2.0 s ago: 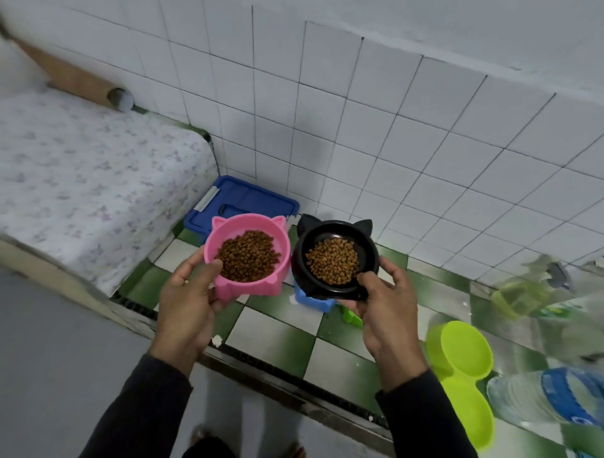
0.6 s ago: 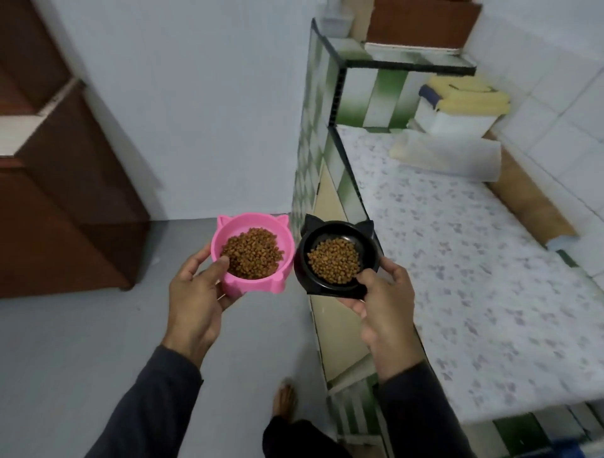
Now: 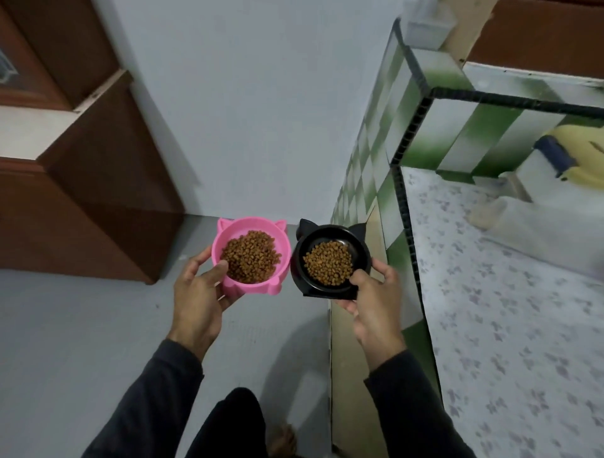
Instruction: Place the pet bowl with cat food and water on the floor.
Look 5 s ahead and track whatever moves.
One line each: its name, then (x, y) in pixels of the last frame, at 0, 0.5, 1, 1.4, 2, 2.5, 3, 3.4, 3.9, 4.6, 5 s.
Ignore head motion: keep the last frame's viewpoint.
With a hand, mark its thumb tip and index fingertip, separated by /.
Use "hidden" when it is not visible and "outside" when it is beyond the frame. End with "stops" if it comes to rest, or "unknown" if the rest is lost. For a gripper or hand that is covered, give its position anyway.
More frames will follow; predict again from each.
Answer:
pink cat-ear bowl of kibble: (251, 254) (247, 190) (250, 165) (260, 169) (267, 205) (267, 225) (266, 233) stops
black cat-ear bowl of kibble: (330, 261) (305, 196) (294, 168) (297, 170) (295, 208) (290, 228) (291, 236) (294, 239) stops
left hand: (225, 266)/(220, 247) (227, 200)/(223, 187) (234, 172)/(229, 164) (247, 177)/(243, 171) (258, 210)/(253, 206) (258, 230)/(254, 226) (258, 236)/(254, 233) (259, 240)/(255, 236) stops
right hand: (350, 277)/(366, 258) (320, 213)/(334, 199) (306, 185)/(318, 172) (307, 185)/(318, 174) (303, 218)/(310, 211) (296, 236)/(302, 230) (297, 243)/(303, 237) (299, 245)/(307, 240) (304, 242)/(302, 244) (305, 244)/(305, 246) (300, 245)/(310, 241)

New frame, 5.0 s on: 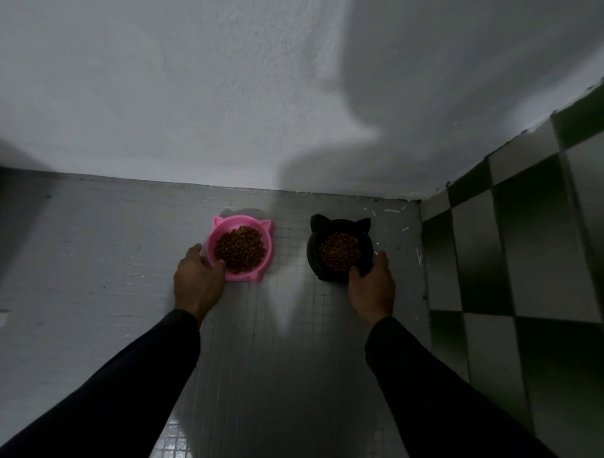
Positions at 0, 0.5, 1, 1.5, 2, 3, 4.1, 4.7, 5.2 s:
left hand: (221, 260)/(207, 253) (216, 328)/(206, 305) unknown
right hand: (352, 267)/(380, 252) (356, 334)/(364, 317) unknown

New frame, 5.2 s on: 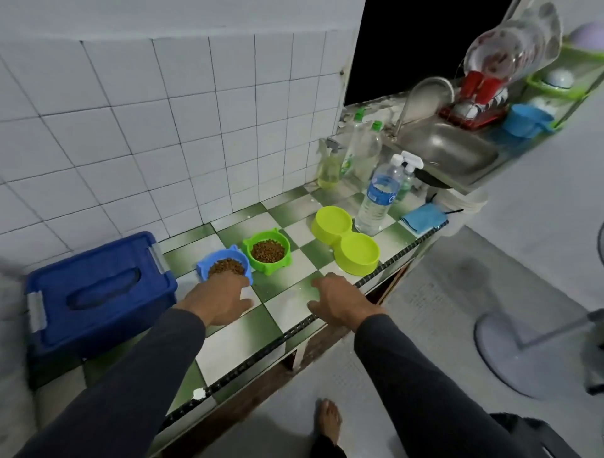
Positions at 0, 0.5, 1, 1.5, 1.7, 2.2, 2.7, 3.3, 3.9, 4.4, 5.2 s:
blue cat-ear bowl of kibble: (225, 269) (225, 269) (225, 269) (225, 269) (225, 269) (225, 269) (228, 265) (222, 251) (208, 215) (191, 214) outside
green cat-ear bowl of kibble: (268, 251) (268, 251) (268, 251) (268, 251) (268, 251) (268, 251) (270, 248) (269, 228) (263, 191) (249, 177) (107, 199)
left hand: (253, 298)/(247, 274) (249, 270)/(239, 268) (230, 278)/(217, 272) (224, 284)/(219, 279) (227, 285)/(219, 278) (222, 286)/(218, 289) (226, 274)/(218, 268) (221, 259)/(199, 253) (206, 226)/(185, 216) (191, 225)/(161, 221) outside
right hand: (310, 302)/(315, 286) (299, 260)/(295, 247) (286, 256)/(283, 242) (282, 254)/(285, 244) (281, 256)/(285, 249) (284, 259)/(286, 257) (282, 252)/(288, 245) (283, 233)/(283, 221) (281, 194)/(281, 182) (269, 176)/(266, 163) (140, 183)/(134, 168)

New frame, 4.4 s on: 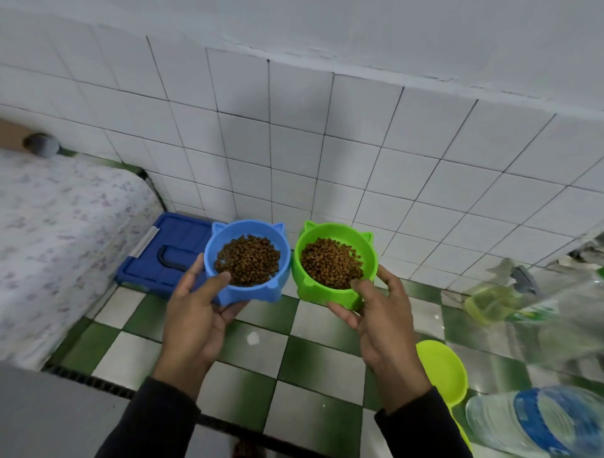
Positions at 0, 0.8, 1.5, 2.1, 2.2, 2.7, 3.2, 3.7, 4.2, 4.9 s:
blue cat-ear bowl of kibble: (248, 260) outside outside outside outside outside outside outside outside outside
green cat-ear bowl of kibble: (335, 263) (146, 218) outside outside outside outside outside outside outside outside
left hand: (228, 276)/(215, 251) outside outside outside outside outside outside outside outside outside
right hand: (352, 281)/(367, 261) (165, 227)/(188, 204) outside outside outside outside outside outside outside outside

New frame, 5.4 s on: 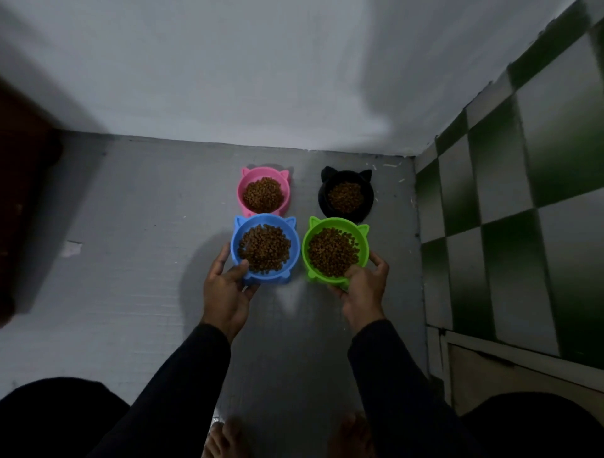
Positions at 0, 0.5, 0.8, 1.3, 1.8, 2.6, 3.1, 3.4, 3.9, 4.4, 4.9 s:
blue cat-ear bowl of kibble: (265, 246) (264, 261) stops
green cat-ear bowl of kibble: (335, 250) (338, 264) (341, 265) stops
left hand: (250, 264)/(233, 243) (250, 275)/(234, 256) (248, 278)/(235, 261) (244, 270)/(237, 267) (240, 269)/(236, 264) (250, 273)/(227, 264) (254, 298)/(242, 284) (247, 316)/(235, 284) unknown
right hand: (347, 275)/(365, 251) (352, 285)/(367, 262) (352, 286)/(367, 263) (363, 269)/(361, 274) (368, 278)/(362, 281) (351, 282)/(379, 270) (356, 303)/(363, 300) (382, 321)/(390, 312) unknown

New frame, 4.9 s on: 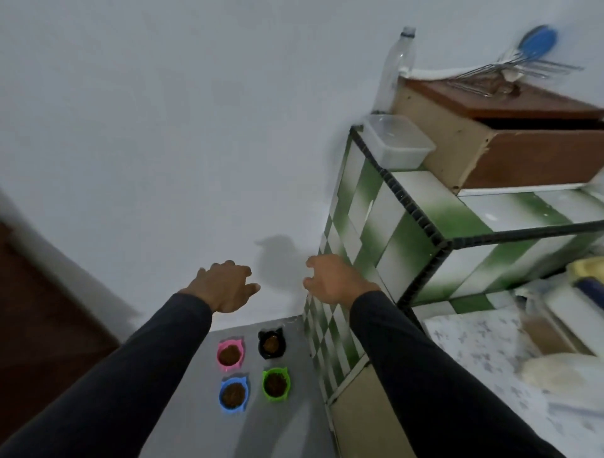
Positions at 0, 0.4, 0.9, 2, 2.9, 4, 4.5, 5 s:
left hand: (257, 282)/(248, 270) (279, 306)/(277, 284) (379, 450)/(365, 416) unknown
right hand: (308, 277)/(313, 269) (334, 316)/(341, 303) outside unknown

